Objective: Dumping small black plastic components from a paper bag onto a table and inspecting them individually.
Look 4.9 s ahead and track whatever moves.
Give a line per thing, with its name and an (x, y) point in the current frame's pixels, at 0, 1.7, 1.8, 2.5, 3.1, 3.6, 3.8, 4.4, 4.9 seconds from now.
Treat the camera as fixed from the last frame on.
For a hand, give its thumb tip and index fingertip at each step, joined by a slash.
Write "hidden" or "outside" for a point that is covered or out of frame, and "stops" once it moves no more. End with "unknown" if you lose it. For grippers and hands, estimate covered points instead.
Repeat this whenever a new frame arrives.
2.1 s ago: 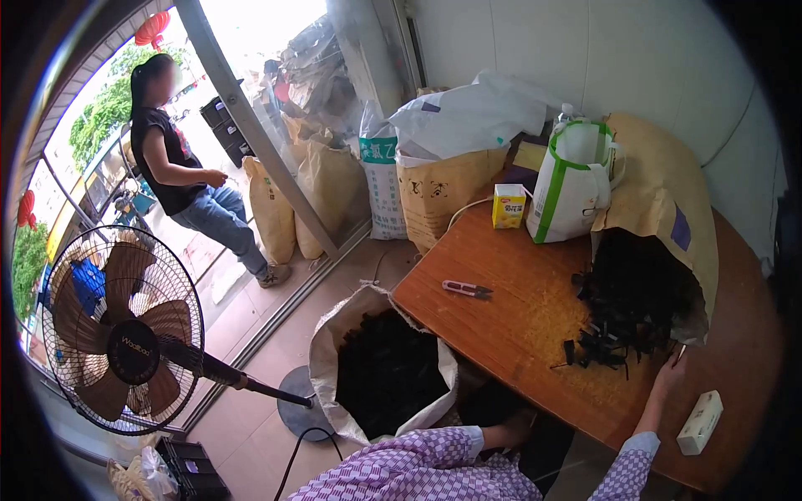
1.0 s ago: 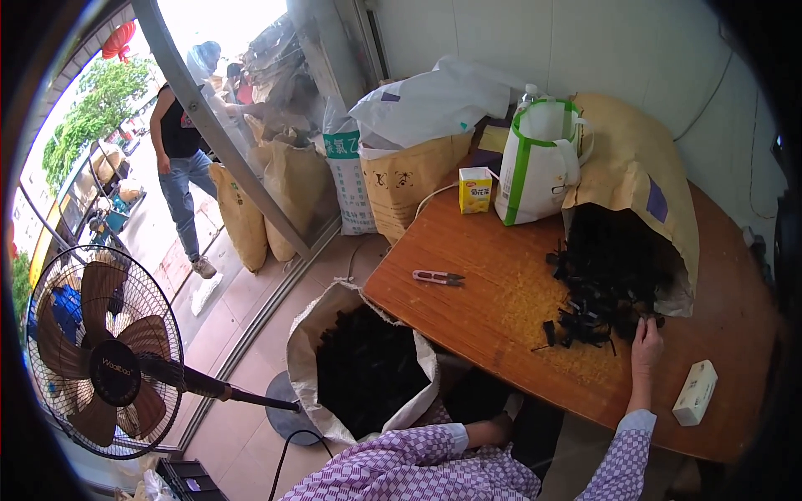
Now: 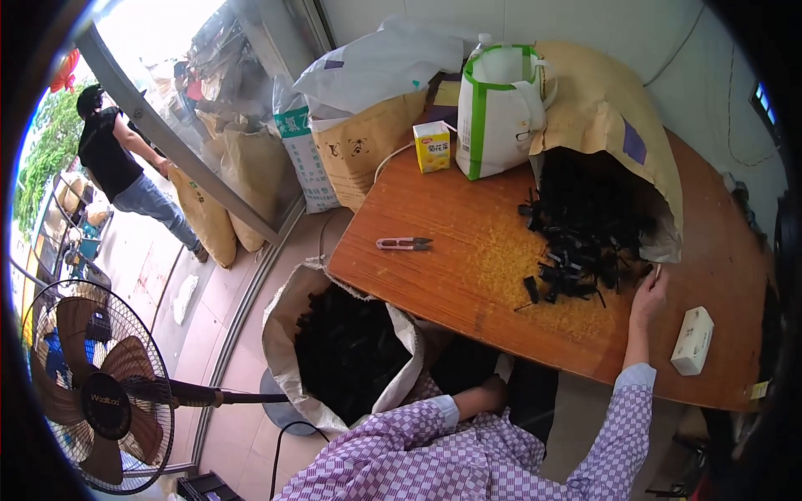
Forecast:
large brown paper bag with purple label: (606, 119) (606, 119) (606, 119) (606, 119) (606, 119) (606, 119) (601, 131) (625, 120) (591, 140)
thin metal trimming tool: (658, 271) (635, 277) (635, 276) (632, 273) (644, 264) (647, 266) (647, 268) (654, 269) (666, 284)
left hand: (497, 408)/(494, 402) (483, 407)/(483, 401) (484, 407)/(483, 402) (490, 401)/(489, 394) (493, 416)/(490, 410) (638, 233)/(614, 213) (637, 146)/(623, 153) (655, 90)/(659, 104) (593, 176)/(597, 188)
right hand: (653, 269)/(656, 268) (630, 275)/(632, 275) (630, 277)/(631, 276) (628, 278)/(628, 280) (638, 263)/(637, 262) (641, 260)/(638, 262) (640, 262)/(637, 263) (646, 264)/(643, 265) (663, 287)/(664, 288)

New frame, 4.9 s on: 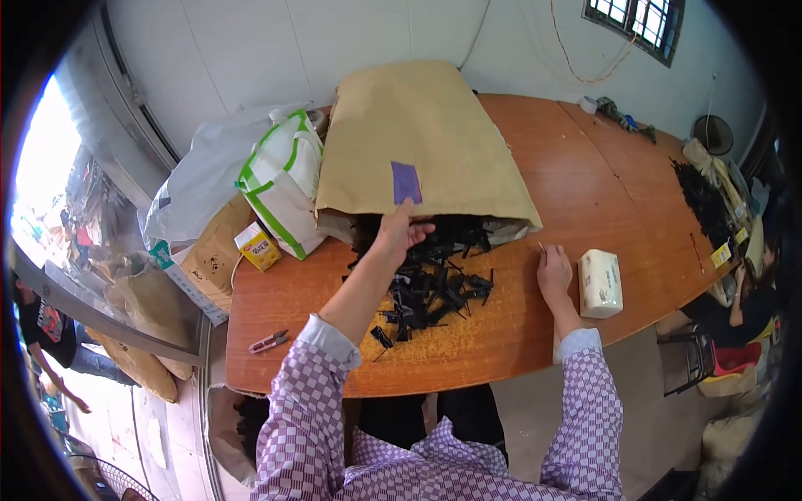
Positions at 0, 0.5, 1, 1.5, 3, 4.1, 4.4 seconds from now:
large brown paper bag with purple label: (420, 150) (416, 159) (427, 171) (414, 176) (422, 174) (423, 197) (423, 192)
thin metal trimming tool: (543, 249) (553, 262) stops
left hand: (409, 200)/(421, 206) (415, 215)/(421, 217) (419, 224)/(430, 228) (419, 225)/(432, 243) (438, 244)/(438, 249) (458, 278)/(458, 259) (456, 261)/(457, 238)
right hand: (544, 252)/(546, 251) (550, 203)/(556, 205) (491, 127)/(507, 122) (472, 104)/(494, 104) (483, 105)/(483, 107) (453, 89)/(464, 91) (461, 84)/(468, 89)

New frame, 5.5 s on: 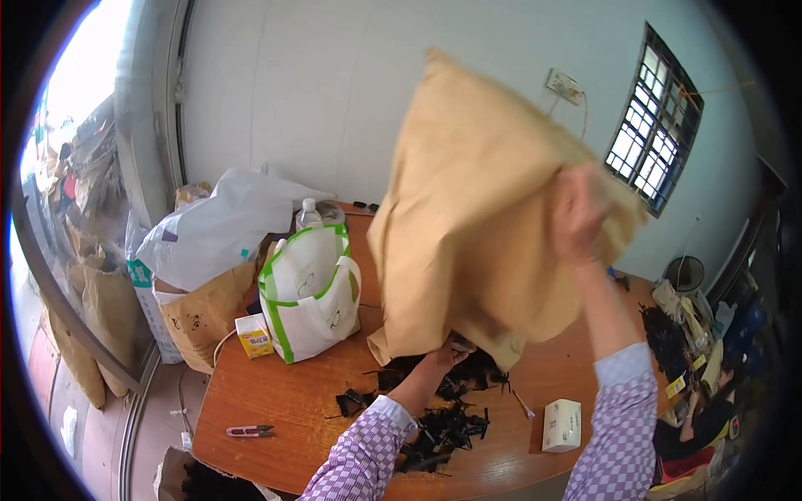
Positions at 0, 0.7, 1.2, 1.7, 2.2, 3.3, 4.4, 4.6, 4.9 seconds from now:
large brown paper bag with purple label: (482, 213) (435, 268) (464, 282) (464, 295) (449, 301) (464, 308) (489, 216) (491, 196) (491, 178)
left hand: (446, 321)/(458, 327) (453, 358)/(459, 357) (405, 234)/(390, 203) (427, 179)/(390, 155) (407, 189)/(379, 183) (442, 175)/(439, 184) outside outside outside
right hand: (557, 171)/(561, 179) (502, 255)/(512, 261) (506, 296)/(514, 300) (491, 353)/(498, 350) (511, 362)/(531, 343) (533, 348)/(518, 365) (636, 162)/(629, 179) (640, 153)/(632, 170) (645, 151)/(632, 165)

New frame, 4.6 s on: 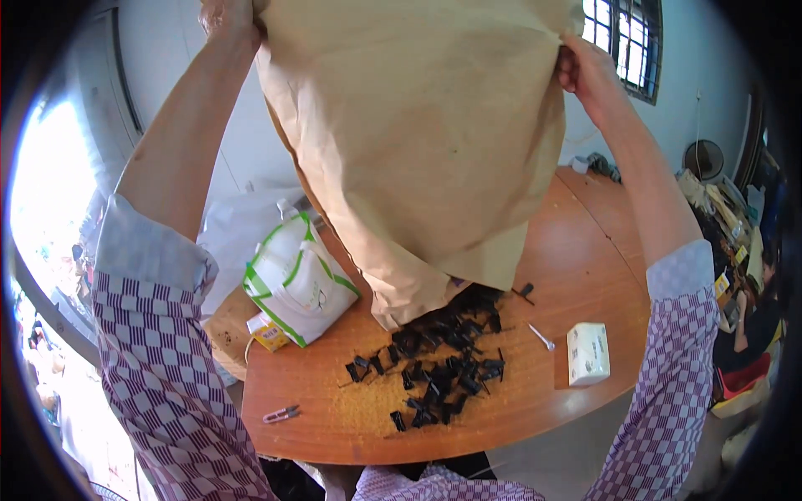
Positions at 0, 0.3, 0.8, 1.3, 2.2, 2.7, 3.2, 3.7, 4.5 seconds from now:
large brown paper bag with purple label: (414, 138) (395, 123) (409, 164) (411, 180) (417, 211) (418, 204) (426, 194) (448, 184) (496, 133)
left hand: outside outside (355, 269)/(306, 241) (364, 263)/(336, 244) (312, 205)/(317, 213) (289, 173)/(302, 184) (308, 154)/(315, 166) (334, 127)/(339, 136) (394, 87)/(389, 85)
right hand: (566, 30)/(566, 52) (565, 23)/(558, 45) (562, 148)/(574, 134) (504, 235)/(516, 228) (520, 219)/(514, 218) (528, 192)/(521, 191) (520, 195)/(514, 201) (532, 175)/(527, 175) (541, 156)/(540, 154)

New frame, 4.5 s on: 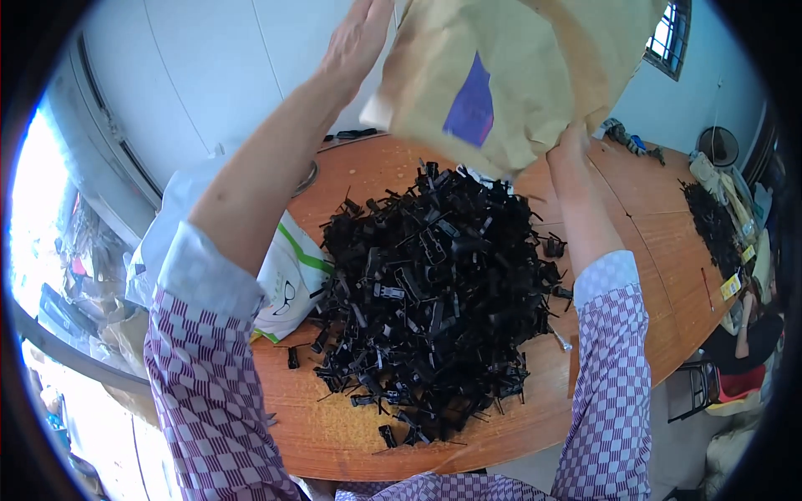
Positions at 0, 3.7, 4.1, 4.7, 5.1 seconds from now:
large brown paper bag with purple label: (514, 75) (97, 333) (115, 213) (157, 213) (157, 213)
left hand: (373, 2)/(368, 6) (102, 377)/(82, 351) (147, 332)/(144, 319) (248, 422)/(239, 407) (253, 419)/(248, 406)

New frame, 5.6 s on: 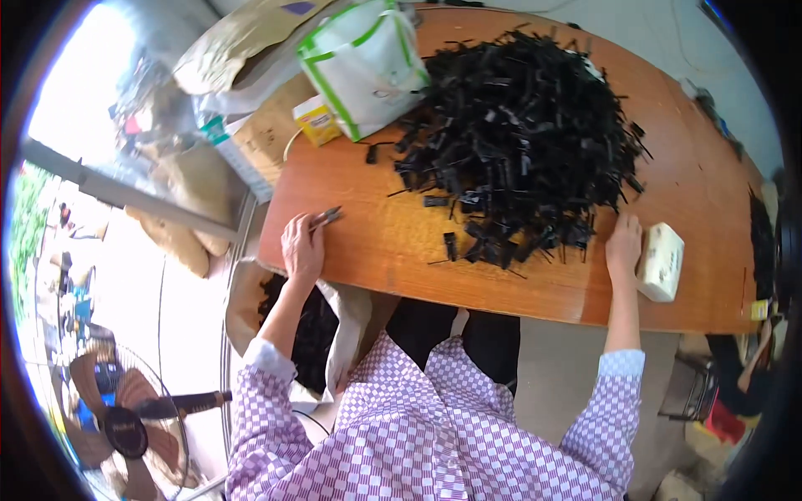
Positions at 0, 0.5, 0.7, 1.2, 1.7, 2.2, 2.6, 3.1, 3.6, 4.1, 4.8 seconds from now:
small black plastic component: (372, 153) (372, 153) (372, 153) (375, 156) (367, 205) (429, 309) (431, 355) (436, 347) (443, 345) (445, 352) (439, 371)
thin metal trimming tool: (619, 212) (600, 261) (588, 265) (588, 267) (597, 278) (442, 310) (448, 348) (443, 343) (449, 338) (466, 335) (449, 357)
left hand: (318, 226)/(312, 216) (318, 222)/(314, 216) (313, 209)/(307, 201) (361, 165)/(379, 151) (365, 215)/(371, 198) (418, 311)/(416, 296) (441, 355)/(436, 346) (442, 354)/(436, 331) (442, 360)/(445, 331) (438, 369)/(452, 337) (441, 380)/(448, 354)
right hand: (621, 234)/(622, 220) (599, 278)/(602, 262) (588, 270)/(590, 265) (584, 273)/(586, 277) (588, 282)/(586, 280) (429, 323)/(440, 309) (436, 361)/(439, 350) (440, 355)/(443, 342) (442, 351)/(444, 347) (456, 342)/(456, 347) (446, 367)/(448, 372)

